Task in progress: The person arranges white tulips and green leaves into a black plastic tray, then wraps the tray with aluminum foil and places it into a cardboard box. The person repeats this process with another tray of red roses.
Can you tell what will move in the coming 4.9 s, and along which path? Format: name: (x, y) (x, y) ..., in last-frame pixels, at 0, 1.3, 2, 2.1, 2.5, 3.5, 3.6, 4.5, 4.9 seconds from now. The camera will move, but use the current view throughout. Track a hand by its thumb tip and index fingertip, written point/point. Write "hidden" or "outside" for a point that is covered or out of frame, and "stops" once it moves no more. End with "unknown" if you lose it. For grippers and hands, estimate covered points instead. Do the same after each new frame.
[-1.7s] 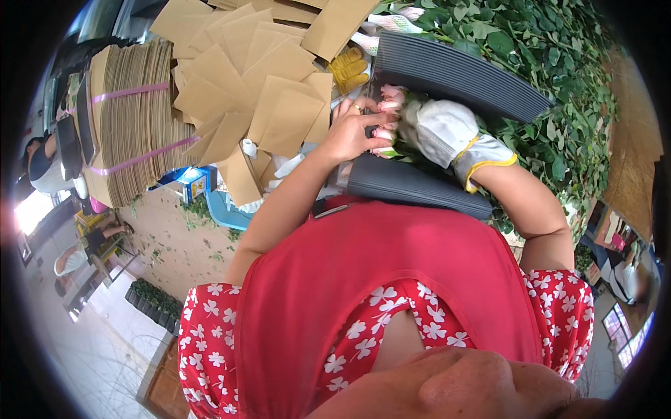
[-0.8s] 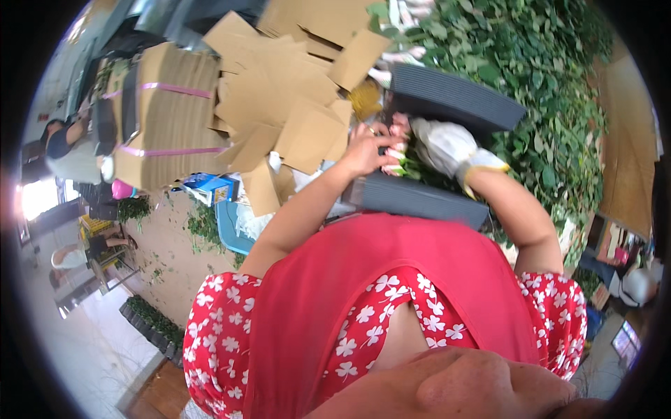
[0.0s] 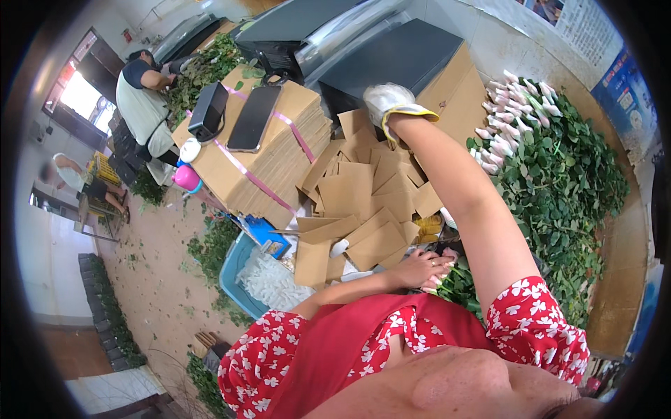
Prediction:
flat black liner sheet: (383, 73) (453, 291) (465, 281) (468, 285) (461, 292) (501, 277) stops
small brown cardboard piece: hidden hidden (440, 120) (443, 163) (506, 299) (460, 279) (459, 273) (455, 277) (457, 270)
pink rose with leafy stem: hidden hidden hidden hidden hidden hidden hidden (566, 240) (496, 300)
left hand: (432, 289)/(448, 271) (436, 293)/(455, 264) (427, 295)/(458, 266) (428, 294)/(458, 266) (431, 292)/(457, 268) (421, 292)/(458, 267) (419, 291)/(455, 266) (422, 285)/(427, 285) (433, 240)/(441, 246)
right hand: (378, 104)/(377, 99) (454, 296)/(450, 283) (461, 141)/(458, 133) (471, 160)/(473, 155) (516, 298)/(511, 290) (456, 292)/(460, 294) (437, 291)/(440, 289) (591, 271)/(590, 260) (525, 341)/(530, 334)

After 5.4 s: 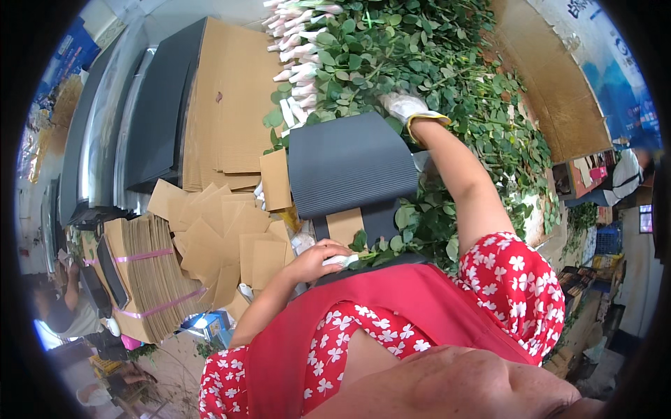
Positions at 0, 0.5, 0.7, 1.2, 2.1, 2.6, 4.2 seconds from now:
pink rose with leafy stem: (383, 252) (382, 252) (371, 254) (376, 258) (362, 253) (370, 253) (372, 249)
pink rose with leafy stem: (351, 103) (480, 115) (375, 235) (377, 246) (365, 243) (372, 243) (373, 237)
pink rose with leafy stem: hidden hidden hidden (330, 107) (383, 225) (380, 224) (375, 224)
left hand: (339, 270)/(350, 254) (342, 272)/(347, 258) (340, 266)/(345, 252) (344, 273)/(348, 264) (338, 264)/(336, 244) (339, 263)/(342, 242) (343, 250)/(346, 226)
right hand: (390, 102)/(383, 95) (521, 155)/(516, 144) (425, 231)/(411, 221) (361, 96)/(350, 97) (458, 213)/(452, 201) (464, 223)/(460, 216) (429, 213)/(420, 204)

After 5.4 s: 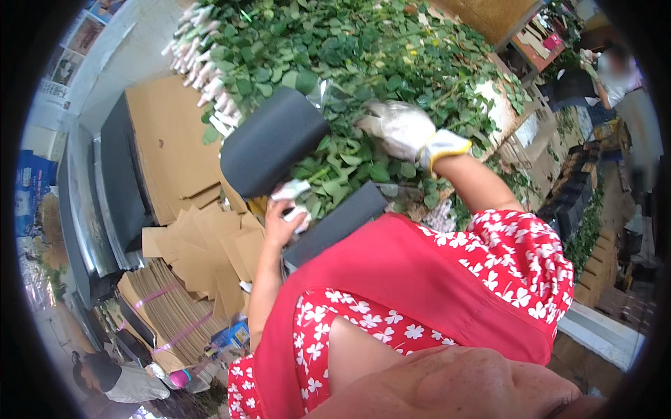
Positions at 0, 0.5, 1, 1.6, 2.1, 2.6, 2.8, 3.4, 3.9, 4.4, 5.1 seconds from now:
pink rose with leafy stem: (327, 204) (333, 205) (334, 212) (344, 211) (339, 213) (352, 214) (355, 216) (325, 219) (328, 216) (335, 211) (335, 203)
pink rose with leafy stem: (330, 170) (311, 176) (348, 191) (363, 185) (358, 186) (375, 184) (381, 185) (385, 162) (289, 85) stops
pink rose with leafy stem: hidden hidden hidden hidden hidden hidden (330, 192) (311, 200) (304, 199) (320, 172) (611, 106)
white mesh bud sleeve: hidden hidden hidden (323, 228) (293, 234) hidden hidden hidden hidden hidden hidden
white mesh bud sleeve: hidden hidden hidden hidden hidden hidden (289, 238) (266, 262) stops
left hand: (302, 216)/(291, 203) (309, 217)/(301, 198) (312, 218)/(302, 197) (269, 217)/(270, 217) (279, 248)/(277, 245) (312, 224)/(312, 219) (271, 261)/(265, 251) (319, 233)/(311, 214) (322, 233)/(314, 212) (318, 233)/(310, 212) (311, 229)/(305, 209)
right hand: (381, 132)/(363, 121) (313, 172)/(309, 169) (333, 199)/(307, 187) (347, 201)/(321, 188) (344, 196)/(322, 184) (349, 195)/(330, 184) (353, 196)/(335, 186) (334, 184)/(318, 177) (312, 201)/(314, 191) (313, 176)/(311, 174) (531, 132)/(533, 103)

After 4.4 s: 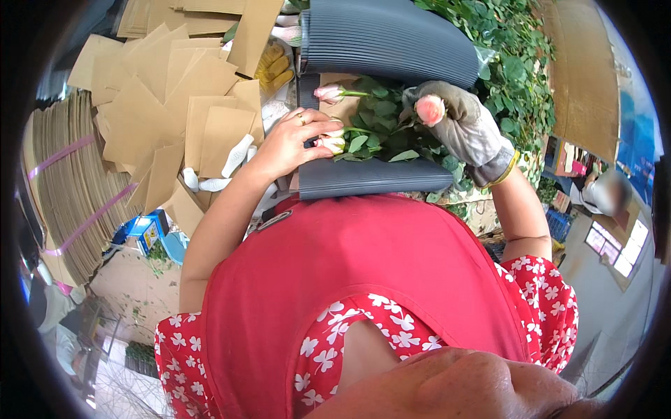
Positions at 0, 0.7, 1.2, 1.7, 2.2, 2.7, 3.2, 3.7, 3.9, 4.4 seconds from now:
pink rose with leafy stem: (367, 147) (363, 135) (364, 124) (369, 127) (358, 122) (345, 139) (359, 147) (366, 143) (368, 136) (360, 134)
pink rose with leafy stem: (430, 113) (612, 280) (619, 283) (603, 208) (579, 287) hidden hidden hidden hidden hidden
pink rose with leafy stem: hidden hidden hidden hidden hidden hidden hidden outside outside (569, 32)
left hand: (327, 155)/(338, 127) (315, 141)/(328, 117) (316, 131)/(327, 113) (321, 132)/(333, 113) (312, 129)/(325, 110) (318, 140)/(328, 115) (324, 150)/(334, 126) (322, 136)/(327, 110) (325, 132)/(326, 106) (319, 131)/(322, 106)
right hand: (420, 109)/(413, 104) (572, 243)/(580, 224) (544, 246)/(556, 224) (609, 208)/(614, 201) (522, 213)/(529, 199) (347, 115)/(337, 91) (358, 119)/(355, 109) (475, 33)/(472, 20) (486, 33)/(491, 19) (568, 92)/(578, 69)

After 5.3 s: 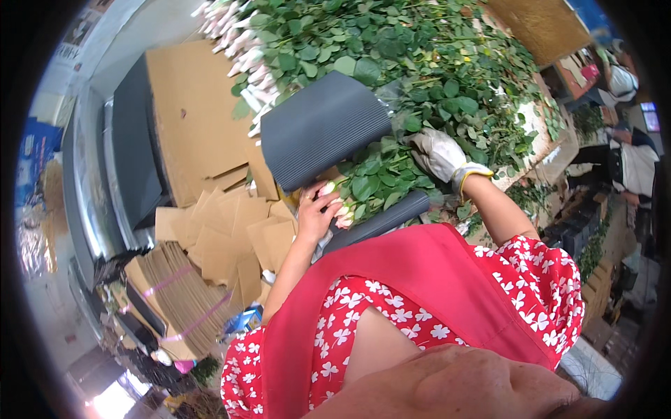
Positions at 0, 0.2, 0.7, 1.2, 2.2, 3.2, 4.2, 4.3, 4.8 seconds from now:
pink rose with leafy stem: (372, 205) (371, 209) (367, 211) (357, 199) hidden (355, 213) (361, 206) stops
pink rose with leafy stem: (367, 173) (363, 180) (359, 179) (352, 175) hidden hidden (319, 181) stops
pink rose with leafy stem: hidden hidden (354, 58) (327, 12) (369, 167) (342, 180) (351, 181) stops
white mesh bud sleeve: hidden hidden hidden hidden (288, 233) (310, 207) (310, 215) stops
left hand: (338, 206)/(336, 194) (336, 208)/(333, 198) (332, 211)/(329, 201) (327, 200)/(324, 191) (331, 196)/(325, 181) (338, 188)/(332, 173) (341, 197)/(334, 179) stops
right hand: (418, 150)/(412, 139) (427, 92)/(421, 84) (426, 59)/(425, 54) (403, 36)/(407, 27) (508, 148)/(495, 128) (354, 194)/(347, 183) (352, 166)/(331, 163) (348, 165)/(324, 166) (357, 173)/(334, 166)

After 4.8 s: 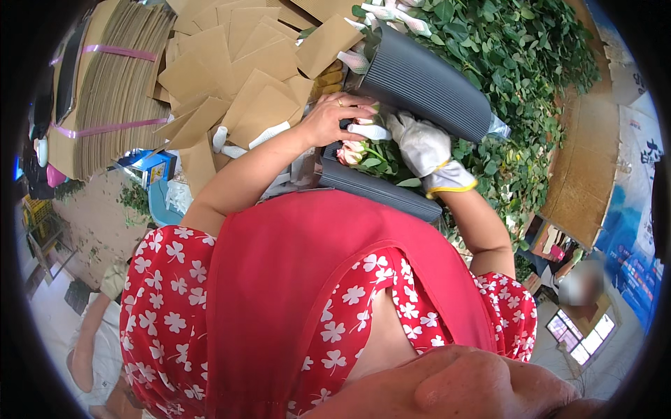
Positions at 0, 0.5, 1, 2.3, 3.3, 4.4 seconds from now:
black corrugated wrapping sheet: (425, 96) (425, 96) (425, 96) (406, 126) (405, 142) (423, 110)
small brown cardboard piece: hidden hidden hidden hidden (408, 135) (361, 149)
left hand: (361, 139)/(372, 116) (325, 110)/(325, 97) (356, 140)/(365, 116) (326, 156)/(341, 151) (323, 165)/(339, 157) (340, 159)/(381, 114)
right hand: (398, 134)/(390, 110) (414, 142)/(417, 108) (488, 106)/(506, 78) (404, 202)/(391, 160) (427, 162)/(425, 156) (375, 150)/(380, 140)

